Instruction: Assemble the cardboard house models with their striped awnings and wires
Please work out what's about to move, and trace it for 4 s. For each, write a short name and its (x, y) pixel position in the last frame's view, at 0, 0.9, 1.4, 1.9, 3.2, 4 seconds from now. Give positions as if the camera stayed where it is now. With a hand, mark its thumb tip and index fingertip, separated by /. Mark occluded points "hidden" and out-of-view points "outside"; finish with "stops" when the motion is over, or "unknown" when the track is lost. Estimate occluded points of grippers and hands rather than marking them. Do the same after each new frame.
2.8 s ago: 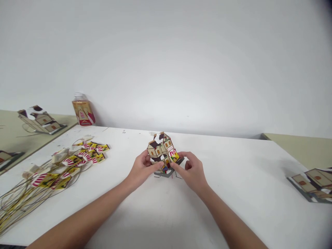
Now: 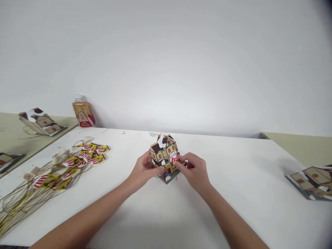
cardboard house model with snowy roof: (166, 158) (21, 176) outside outside hidden hidden
red-striped yellow awning piece with wire: hidden hidden hidden hidden (186, 171) (179, 207)
right hand: (176, 162)/(177, 162) (174, 169)/(172, 163) (171, 172)/(170, 167) (171, 173)/(170, 170) (174, 173)/(160, 181) (169, 173)/(165, 164)

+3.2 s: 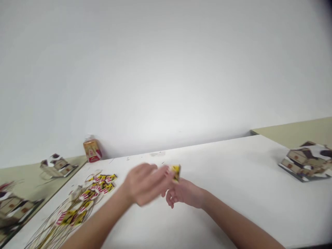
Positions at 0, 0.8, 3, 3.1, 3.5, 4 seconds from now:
cardboard house model with snowy roof: (308, 161) (308, 161) (275, 155) (250, 152) (161, 171) (156, 161)
red-striped yellow awning piece with wire: (175, 173) (183, 213) (262, 179) (253, 181) (218, 213) (217, 199)
left hand: (165, 176)/(171, 172) (178, 210)/(182, 211) (169, 213)/(182, 203) (170, 211)/(181, 200) (166, 192)/(152, 167) (155, 167)/(149, 153)
right hand: (171, 180)/(162, 190) (169, 183)/(167, 177) (263, 155)/(281, 146) (248, 155)/(261, 145) (185, 174)/(184, 155) (185, 159)/(187, 156)

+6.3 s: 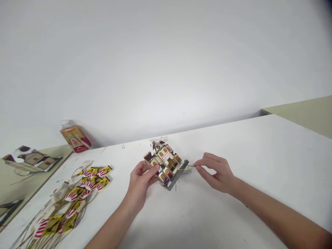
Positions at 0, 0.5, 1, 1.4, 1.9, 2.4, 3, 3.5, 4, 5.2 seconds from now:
cardboard house model with snowy roof: (165, 165) (167, 166) (171, 172) (171, 173) (171, 172) (170, 171) (169, 172) (168, 172) (166, 170) (145, 154)
left hand: (159, 165)/(154, 165) (161, 169)/(156, 165) (169, 175)/(161, 171) (167, 175)/(161, 170) (167, 175)/(162, 168) (167, 176)/(162, 166) (165, 174)/(161, 167) (163, 172)/(160, 166) (160, 169)/(158, 164) (138, 157)/(140, 155)
right hand: (200, 168)/(196, 169) (195, 175)/(190, 174) (191, 178)/(186, 179) (192, 182)/(182, 182) (188, 186)/(183, 182) (188, 177)/(184, 178) (186, 177)/(182, 179) (189, 178)/(181, 177) (195, 177)/(191, 182) (186, 214)/(192, 218)

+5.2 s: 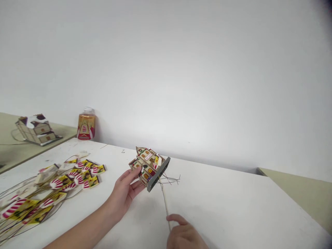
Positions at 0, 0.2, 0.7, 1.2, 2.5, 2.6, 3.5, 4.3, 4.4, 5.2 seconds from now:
cardboard house model with snowy roof: (149, 167) (154, 172) (164, 194) (164, 192) (164, 194) (165, 195) (167, 195) (173, 203) (173, 203) (173, 206)
red-striped yellow awning piece with wire: hidden (161, 169) (173, 198) (180, 200) (180, 206) (181, 205) (177, 202) (180, 221) (178, 222) (177, 227)
left hand: (143, 168)/(143, 167) (147, 173)/(145, 170) (160, 192)/(156, 185) (160, 190)/(156, 183) (163, 195)/(158, 185) (164, 197)/(158, 185) (165, 200)/(160, 184) (170, 224)/(168, 188) (173, 233)/(168, 185) (175, 234)/(168, 189)
right hand: outside (183, 232)/(182, 224) (190, 209)/(175, 198) (185, 209)/(179, 200) (188, 214)/(183, 212) (188, 213)/(184, 212) (185, 213)/(179, 209) (178, 221)/(185, 184) (178, 222)/(185, 184) (179, 229)/(184, 186)

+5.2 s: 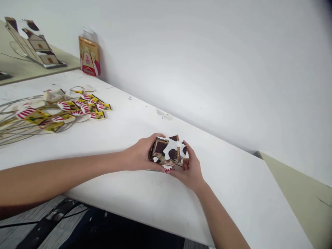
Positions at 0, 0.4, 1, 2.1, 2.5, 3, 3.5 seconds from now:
cardboard house model with snowy roof: (169, 153) (168, 153) (169, 152) (169, 151) (168, 151) (172, 148) (174, 148)
red-striped yellow awning piece with wire: (168, 168) (168, 168) (168, 167) (167, 165) (167, 165) (173, 160) (182, 154)
left hand: (166, 171)/(167, 139) (166, 171)/(167, 140) (168, 169)/(167, 139) (165, 168)/(167, 133) (166, 167)/(167, 131) (164, 162)/(168, 130) (167, 160)/(168, 133)
right hand: (169, 170)/(183, 142) (169, 169)/(183, 142) (169, 169)/(183, 142) (168, 168)/(184, 140) (168, 166)/(186, 139) (178, 158)/(193, 138) (184, 155)/(184, 147)

